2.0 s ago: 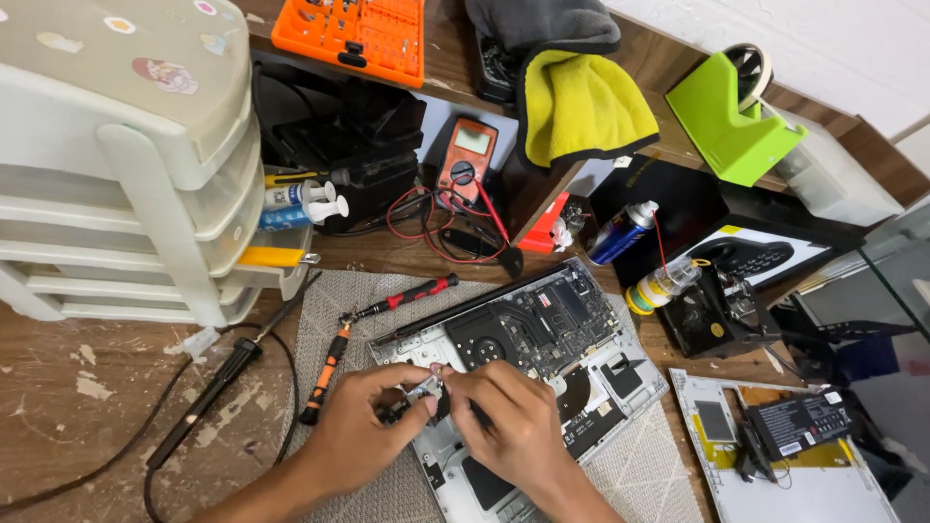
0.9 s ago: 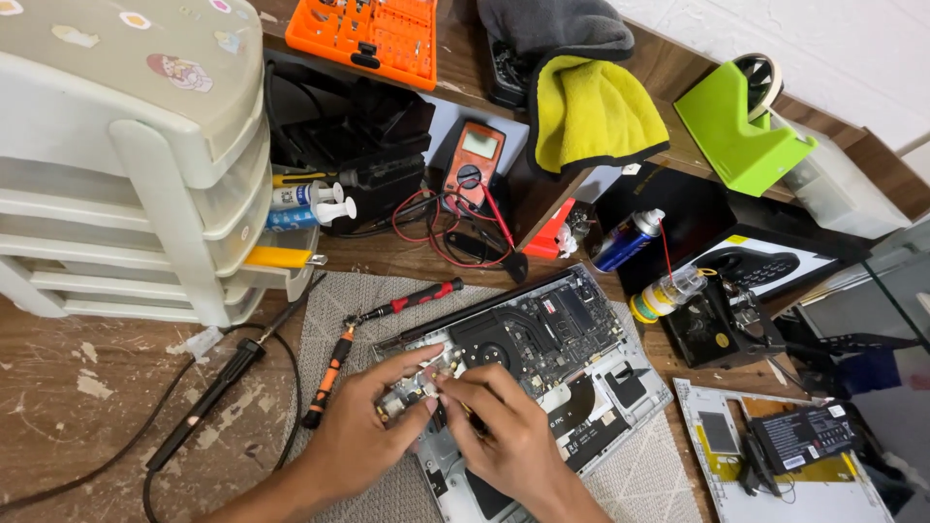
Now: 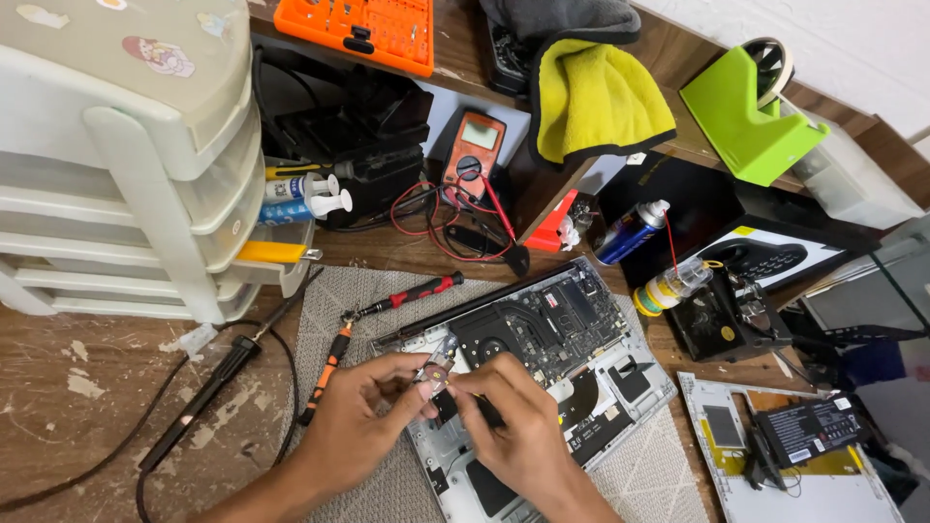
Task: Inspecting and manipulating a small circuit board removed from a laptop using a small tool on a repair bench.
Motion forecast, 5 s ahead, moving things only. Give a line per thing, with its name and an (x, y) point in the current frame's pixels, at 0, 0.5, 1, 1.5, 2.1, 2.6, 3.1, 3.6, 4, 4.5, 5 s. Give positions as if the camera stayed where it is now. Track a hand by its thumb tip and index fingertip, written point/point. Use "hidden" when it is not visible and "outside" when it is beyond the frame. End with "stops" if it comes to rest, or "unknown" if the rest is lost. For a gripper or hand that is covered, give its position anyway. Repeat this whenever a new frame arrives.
small yellow-handled brush: (480, 394) (507, 387) (496, 393) (503, 394) (497, 394) (500, 394) (505, 387) (499, 385) (499, 389) (496, 396) (508, 390)
left hand: (428, 397)/(439, 367) (435, 389)/(444, 364) (434, 386)/(437, 369) (435, 384)/(439, 366) (434, 388)/(438, 370) (435, 391)/(438, 374) (430, 398)/(434, 370) (434, 395)/(439, 369) (434, 396)/(440, 380) (433, 391)/(433, 387) (433, 392)/(433, 396)
right hand: (452, 392)/(452, 384) (467, 384)/(466, 383) (457, 384)/(457, 387) (470, 379)/(475, 377) (456, 390)/(449, 376) (471, 375)/(465, 361) (473, 375)/(463, 360) (471, 375)/(466, 363) (467, 383)/(464, 370) (452, 385)/(454, 389) (476, 375)/(479, 375)

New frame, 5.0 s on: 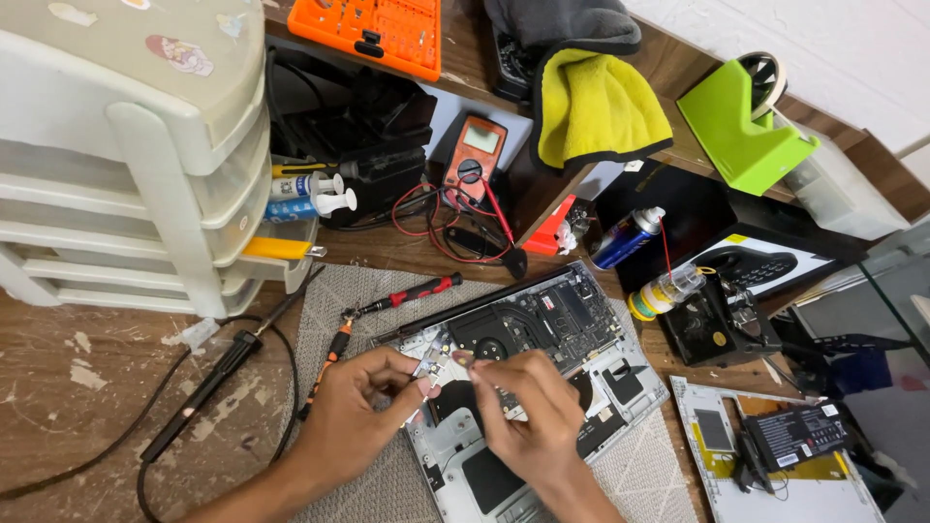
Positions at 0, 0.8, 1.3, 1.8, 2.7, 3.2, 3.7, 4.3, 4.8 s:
small circuit board: (429, 366) (431, 385) (435, 383) (432, 376) (429, 373) (428, 367) (431, 369) (434, 371) (434, 377)
right hand: (475, 372)/(478, 371) (449, 382)/(452, 378) (459, 377)/(461, 369) (465, 372)/(467, 371) (457, 378)/(460, 377) (460, 379)/(461, 378) (476, 367)/(478, 366) (473, 367)/(476, 369) (466, 373)/(469, 372)

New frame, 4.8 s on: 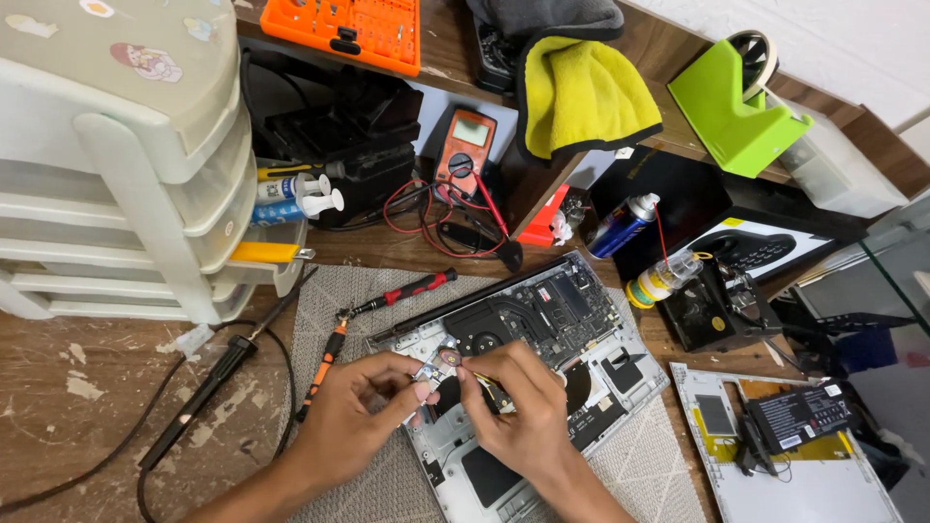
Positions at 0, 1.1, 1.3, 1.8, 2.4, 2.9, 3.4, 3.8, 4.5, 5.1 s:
small circuit board: (430, 373) (436, 387) stops
small yellow-handled brush: (490, 382) (506, 367) (500, 371) (511, 368) stops
left hand: (428, 393)/(431, 385) (434, 408)/(439, 397) stops
right hand: (460, 369)/(463, 368) (498, 355)/(483, 348) (492, 361)/(464, 352) (467, 373)/(466, 368) stops

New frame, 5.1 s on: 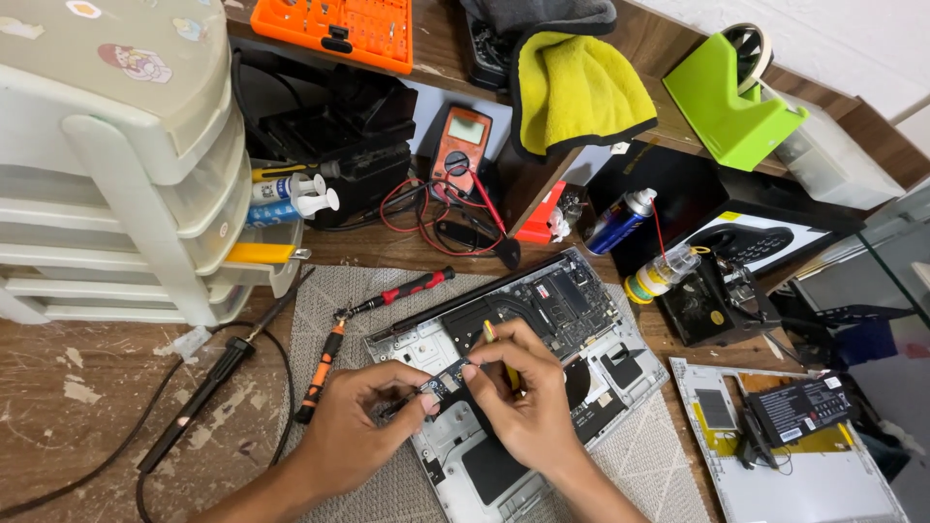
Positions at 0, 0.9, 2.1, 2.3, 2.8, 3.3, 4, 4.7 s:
small circuit board: (439, 384) (439, 384) (440, 385) (440, 385) (435, 390) (426, 386) (419, 375) (422, 380)
small yellow-handled brush: (509, 368) (510, 368) (510, 367) (510, 369) (507, 372) (498, 371) (485, 386) (502, 384)
left hand: (431, 405)/(437, 398) (431, 406)/(437, 393) (432, 406)/(437, 395) (433, 407)/(437, 398) (431, 415)/(427, 413) (434, 405)/(436, 396) (427, 390)/(433, 360) (428, 393)/(438, 379)
right hand: (465, 373)/(460, 364) (465, 371)/(460, 366) (465, 371)/(463, 367) (466, 372)/(464, 366) (462, 377)/(459, 375) (449, 382)/(453, 370) (450, 382)/(446, 375) (456, 375)/(456, 385)

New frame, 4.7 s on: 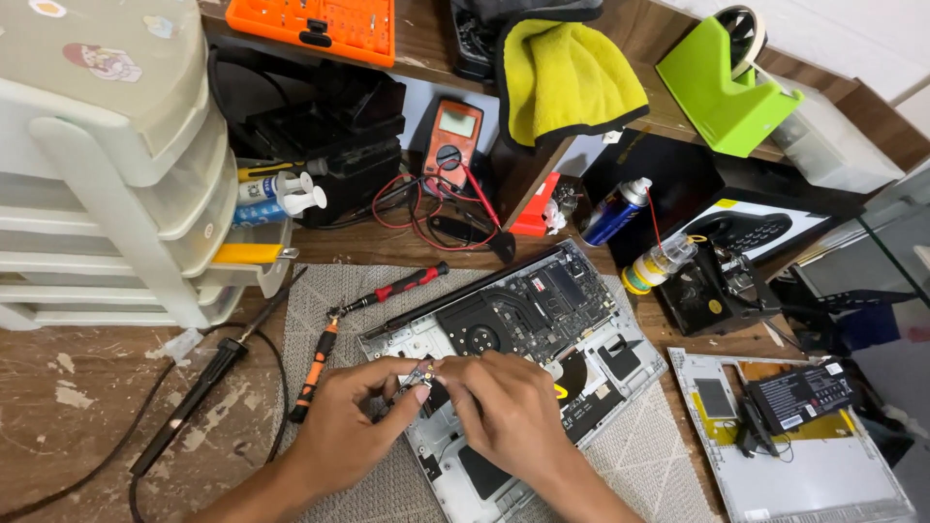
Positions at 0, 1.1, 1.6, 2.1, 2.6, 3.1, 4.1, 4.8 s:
right hand: (447, 373)/(448, 383) (448, 379)/(449, 373) (445, 375)/(440, 372) (453, 373)/(448, 372) (457, 366)/(443, 354) stops

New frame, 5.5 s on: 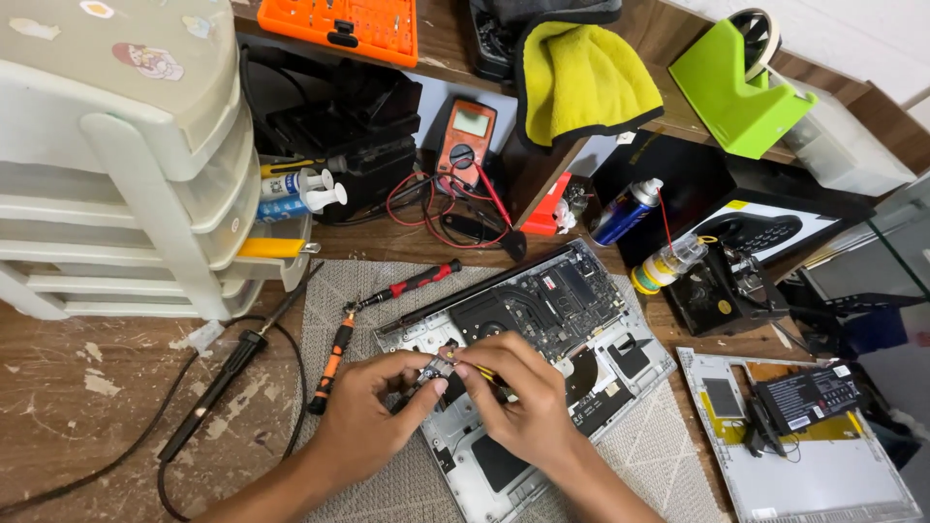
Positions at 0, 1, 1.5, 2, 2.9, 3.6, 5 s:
small yellow-handled brush: (494, 378) (482, 392) (492, 375) (499, 377) (495, 384) (496, 376) (511, 369)
left hand: (441, 386)/(447, 373) (434, 379)/(444, 379) (434, 380)/(437, 393) (428, 376)/(437, 378) (433, 385)/(435, 389) (436, 384)/(440, 386) (444, 398)/(448, 398)
right hand: (456, 367)/(455, 354) (450, 382)/(451, 378) (458, 370)/(460, 361) (474, 370)/(471, 370) (468, 382)/(466, 381) (466, 367)/(468, 368) (463, 369)/(462, 368)

